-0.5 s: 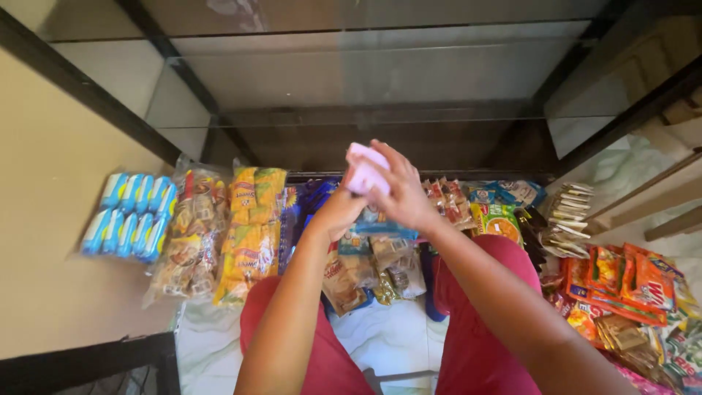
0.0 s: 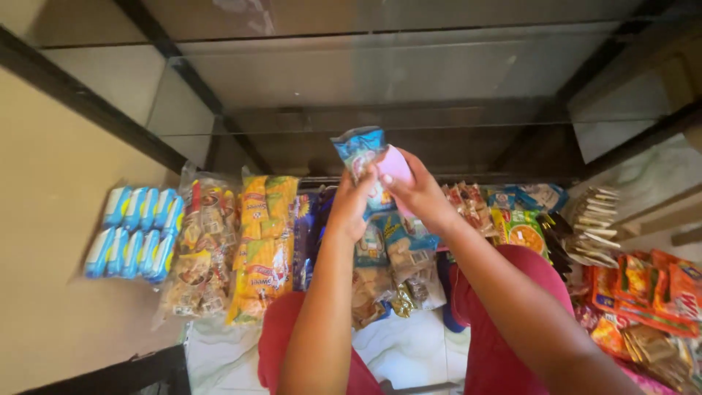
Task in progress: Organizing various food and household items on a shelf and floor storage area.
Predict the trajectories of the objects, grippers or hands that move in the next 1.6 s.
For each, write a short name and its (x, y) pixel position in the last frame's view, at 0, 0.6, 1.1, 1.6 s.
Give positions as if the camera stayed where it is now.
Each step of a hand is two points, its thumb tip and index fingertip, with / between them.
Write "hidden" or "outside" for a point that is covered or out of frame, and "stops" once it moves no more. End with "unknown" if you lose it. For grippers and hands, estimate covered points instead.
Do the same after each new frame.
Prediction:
pink cloth: (395, 169) (401, 153) (429, 151) (482, 134)
blue and clear snack packet: (365, 165) (378, 161) (399, 177) (391, 162)
left hand: (374, 168)/(372, 156) (386, 166)/(375, 159) (403, 178)/(391, 168) (389, 177)/(376, 159)
right hand: (385, 175)/(391, 150) (393, 156)/(406, 130) (423, 146)/(429, 131) (468, 126)/(475, 122)

